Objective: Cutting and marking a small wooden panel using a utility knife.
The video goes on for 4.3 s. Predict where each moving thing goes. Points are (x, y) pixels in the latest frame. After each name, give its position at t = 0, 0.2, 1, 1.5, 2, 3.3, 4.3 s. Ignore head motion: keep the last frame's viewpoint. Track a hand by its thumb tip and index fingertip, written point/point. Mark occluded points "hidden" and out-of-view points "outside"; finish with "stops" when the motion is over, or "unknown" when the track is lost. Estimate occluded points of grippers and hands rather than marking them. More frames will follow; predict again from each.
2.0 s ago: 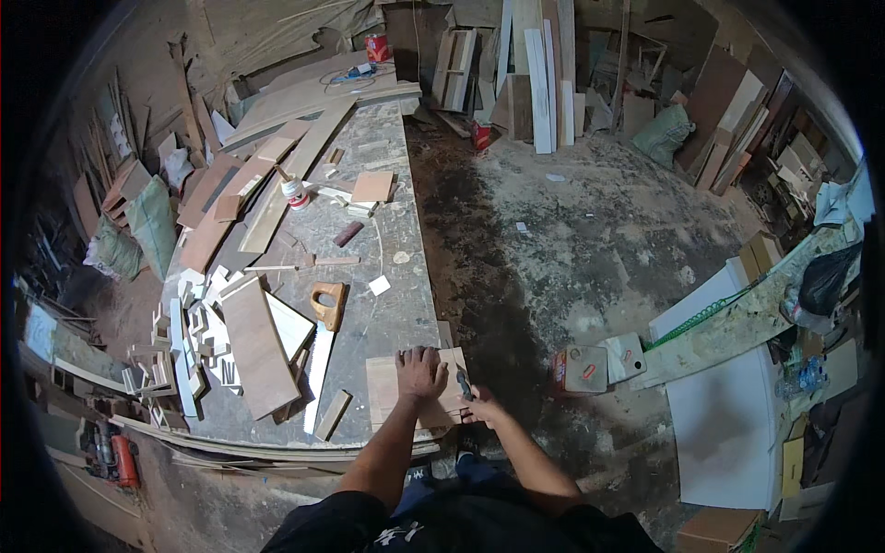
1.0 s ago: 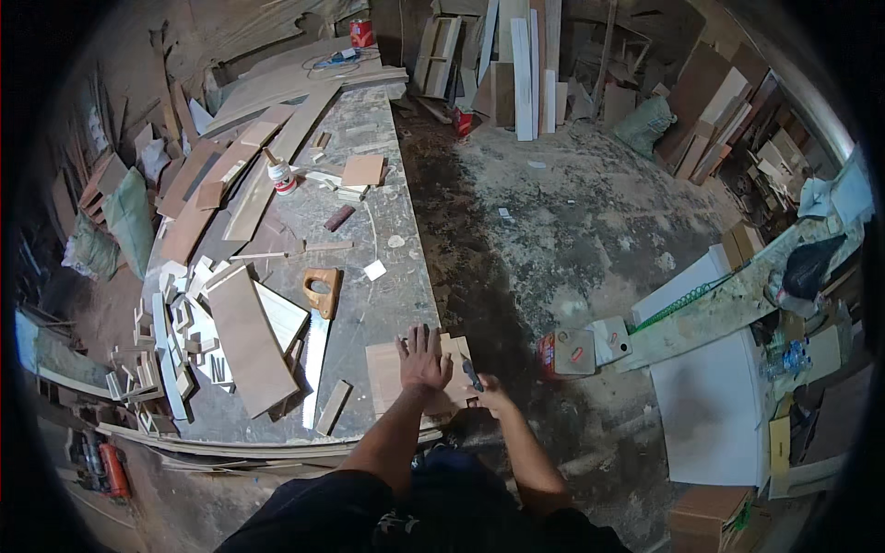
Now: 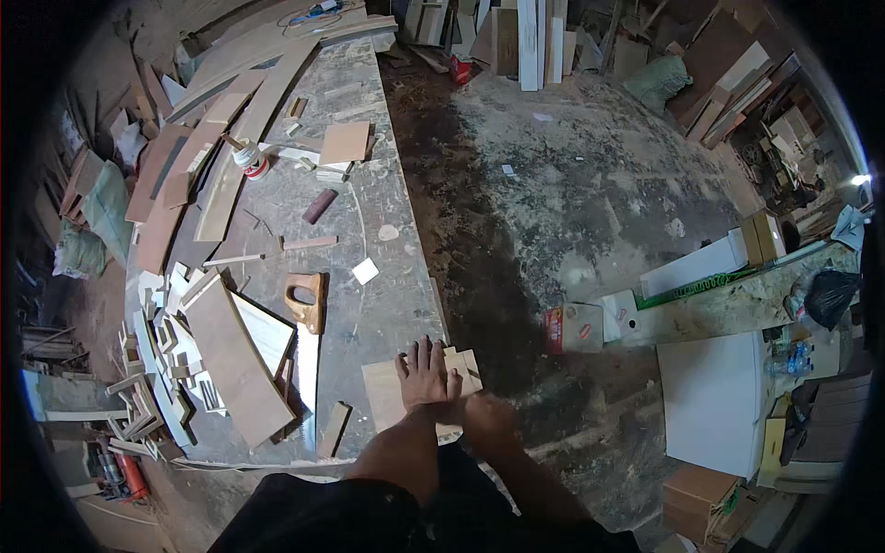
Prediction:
right hand: (468, 414)/(473, 412) (459, 397)/(467, 399) (468, 405)/(471, 402) (457, 400)/(467, 405) (460, 392)/(471, 397) (466, 403)/(470, 400) (472, 412)/(477, 409)

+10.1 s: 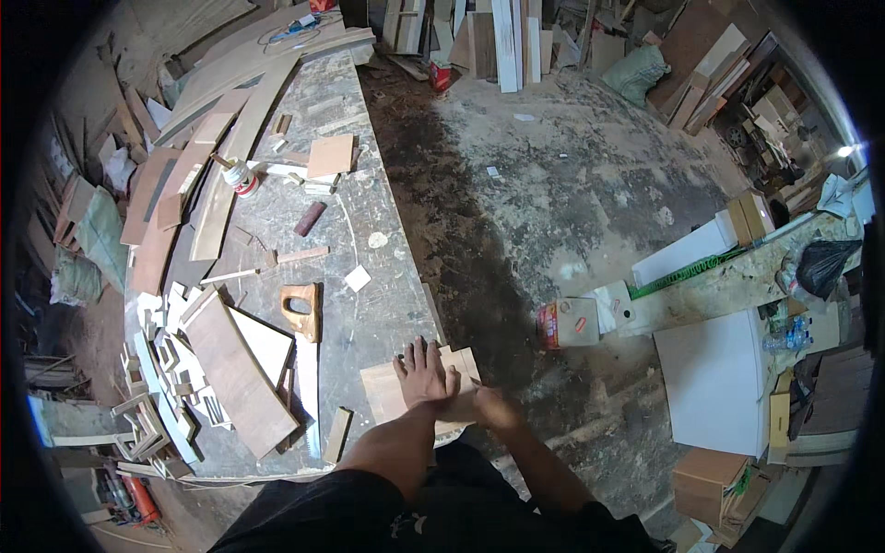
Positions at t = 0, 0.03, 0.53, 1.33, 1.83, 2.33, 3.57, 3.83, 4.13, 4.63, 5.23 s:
utility knife with a dark blade: (477, 384) (460, 384) (453, 381) (455, 385) (456, 386) (457, 382) (459, 385) (465, 385) (471, 390) (469, 414) (469, 414)
right hand: (477, 407)/(477, 403) (461, 414)/(464, 408) (451, 403)/(455, 401) (463, 408)/(467, 410) (465, 415)/(467, 409) (461, 410)/(466, 410) (457, 397)/(449, 396) (461, 398)/(463, 399) (461, 387)/(471, 387) (537, 452)/(535, 459) (528, 442)/(533, 445)

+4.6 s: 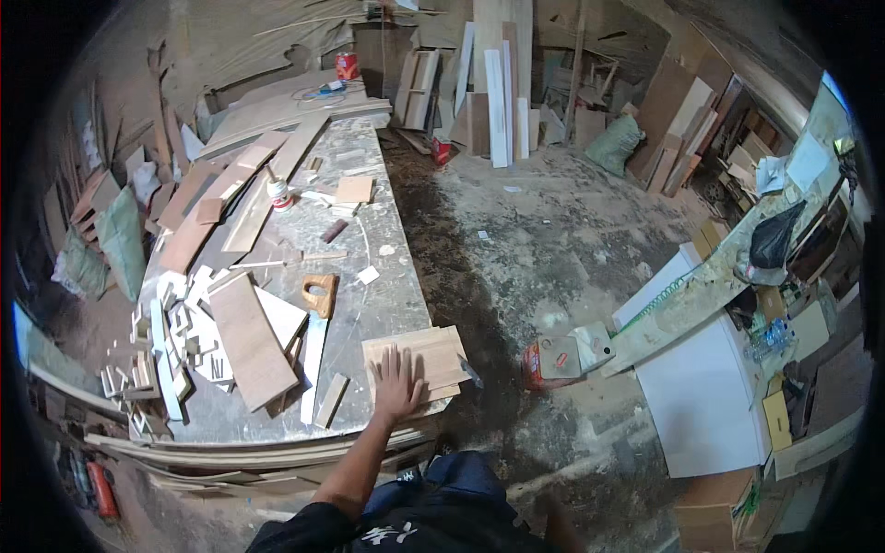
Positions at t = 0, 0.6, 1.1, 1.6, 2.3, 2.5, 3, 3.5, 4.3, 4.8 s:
left hand: (428, 385)/(411, 356) (378, 474)/(374, 453) (456, 360)/(432, 315) (451, 362)/(431, 331) stops
right hand: (532, 470)/(531, 480) (524, 463)/(529, 467) (463, 362)/(483, 317) (464, 369)/(464, 370) (463, 386)/(462, 386) (460, 392)/(460, 391) (467, 400)/(470, 405) (463, 399)/(465, 402) stops

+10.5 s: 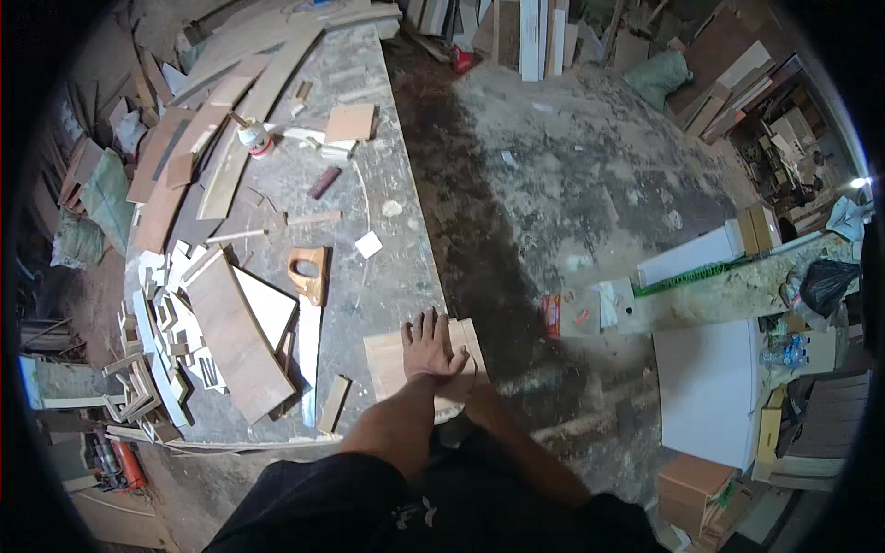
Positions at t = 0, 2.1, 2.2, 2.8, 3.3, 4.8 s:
right hand: (474, 408)/(479, 405) (467, 398)/(473, 398) (467, 398)/(472, 398) (475, 398)/(476, 396) (477, 396)/(478, 398) (478, 389)/(480, 392)

